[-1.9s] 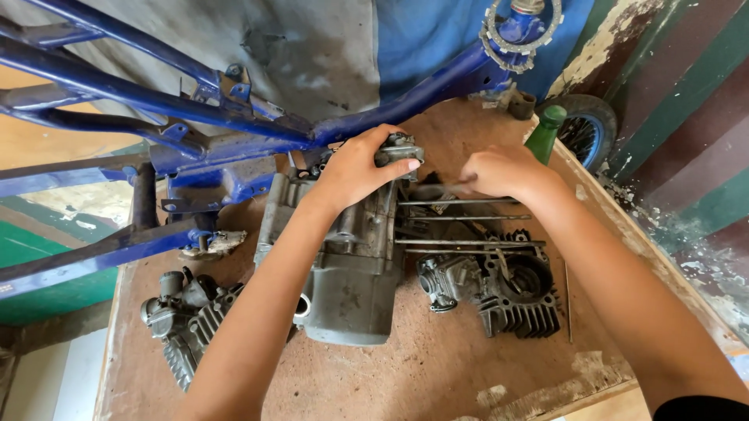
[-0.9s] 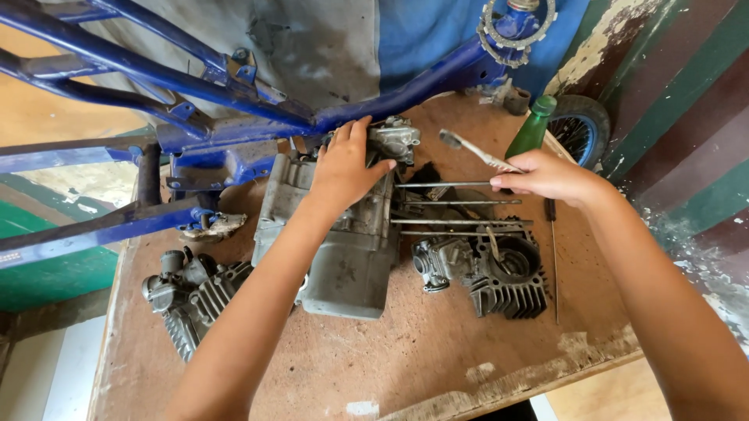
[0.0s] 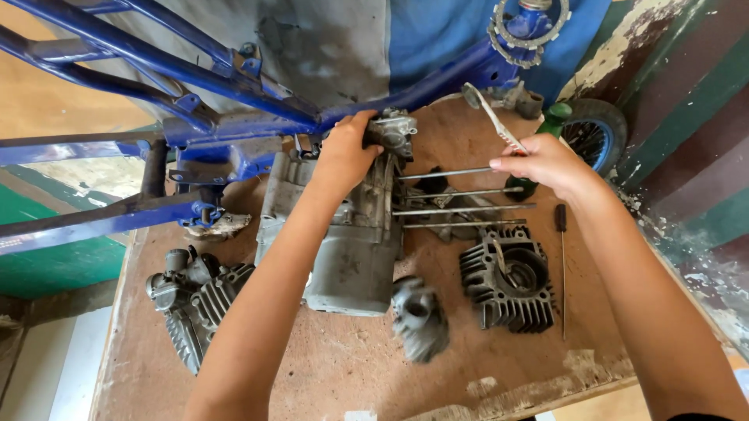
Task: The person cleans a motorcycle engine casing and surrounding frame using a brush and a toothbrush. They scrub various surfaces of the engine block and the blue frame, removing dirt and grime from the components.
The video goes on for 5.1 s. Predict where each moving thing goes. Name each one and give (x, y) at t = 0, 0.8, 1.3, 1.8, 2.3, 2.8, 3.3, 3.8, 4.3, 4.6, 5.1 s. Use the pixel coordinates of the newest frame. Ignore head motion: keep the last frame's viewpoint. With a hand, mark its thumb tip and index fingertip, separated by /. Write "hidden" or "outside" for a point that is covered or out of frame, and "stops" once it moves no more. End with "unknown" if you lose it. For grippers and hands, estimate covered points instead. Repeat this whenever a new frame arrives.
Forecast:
white toothbrush: (497, 123) (494, 129) (446, 128) (444, 138) (455, 151) (436, 166) (435, 161) (433, 165) (431, 166) (423, 161) (421, 164)
right hand: (494, 164)/(502, 163) (495, 167)/(499, 166) (464, 135)/(470, 129) (468, 146)/(471, 139) (474, 159)/(473, 151) (455, 162)/(453, 159) (455, 161)/(454, 159) (455, 163)/(454, 161) (440, 161)/(431, 160) (432, 163)/(430, 160) (430, 169)/(425, 159)

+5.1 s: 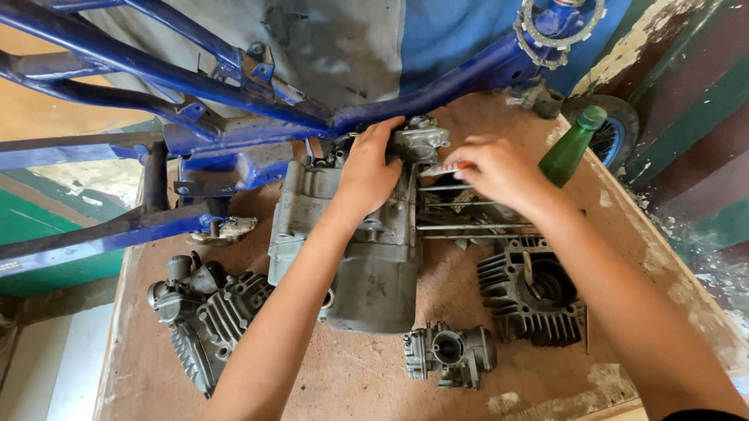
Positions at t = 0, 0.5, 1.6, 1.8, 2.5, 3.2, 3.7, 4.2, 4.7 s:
white toothbrush: (447, 168) (446, 170) (450, 168) (437, 172) (447, 178) (457, 183) (450, 181) (459, 180) (462, 185)
right hand: (457, 174)/(451, 163) (457, 178)/(451, 167) (468, 178)/(460, 165) (448, 180)/(441, 169) (466, 173)/(461, 178) (482, 176)/(476, 184) (470, 172)/(467, 178) (476, 177)/(479, 183) (470, 183)/(471, 182)

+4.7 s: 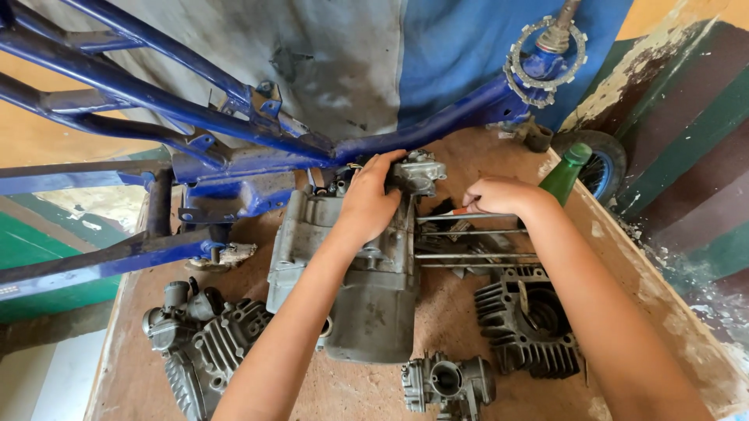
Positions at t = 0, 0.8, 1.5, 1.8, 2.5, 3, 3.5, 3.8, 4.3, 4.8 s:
white toothbrush: (458, 212) (459, 209) (462, 198) (456, 192) (450, 190) (452, 195) (455, 191) (456, 137) (460, 151) (457, 154)
right hand: (465, 210)/(466, 209) (458, 211)/(468, 209) (472, 201)/(483, 203) (470, 191)/(470, 205) (461, 191)/(461, 210) (462, 192)/(465, 211) (468, 196)/(467, 206) (474, 131)/(463, 140) (476, 144)/(478, 166) (474, 145)/(474, 166)

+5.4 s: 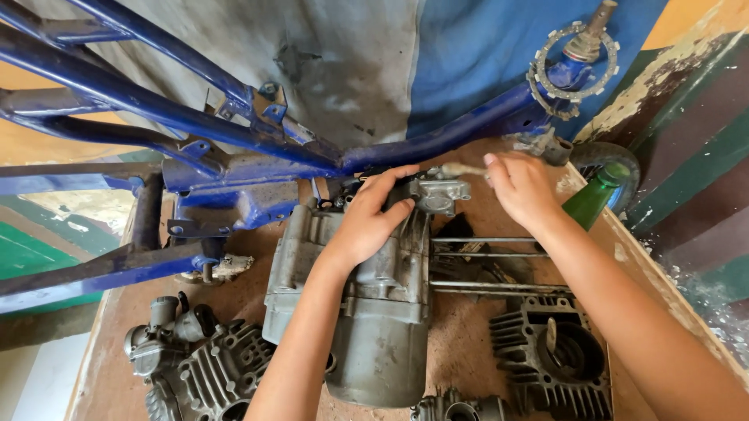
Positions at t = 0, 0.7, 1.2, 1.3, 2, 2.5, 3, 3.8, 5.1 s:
white toothbrush: (473, 171) (475, 167) (471, 175) (473, 169) (475, 164) (476, 162) (452, 161) (451, 167) (459, 165)
left hand: (409, 206)/(417, 169) (407, 203)/(414, 169) (409, 205)/(417, 169) (409, 204)/(417, 168) (407, 205)/(414, 167) (406, 203)/(414, 165) (411, 202)/(416, 164) (406, 206)/(415, 170) (404, 206)/(412, 185)
right hand: (490, 158)/(494, 182) (494, 157)/(497, 185) (488, 160)/(492, 188) (493, 156)/(496, 184) (492, 154)/(495, 183) (494, 153)/(495, 184) (467, 138)/(475, 154) (465, 147)/(482, 167) (472, 142)/(483, 165)

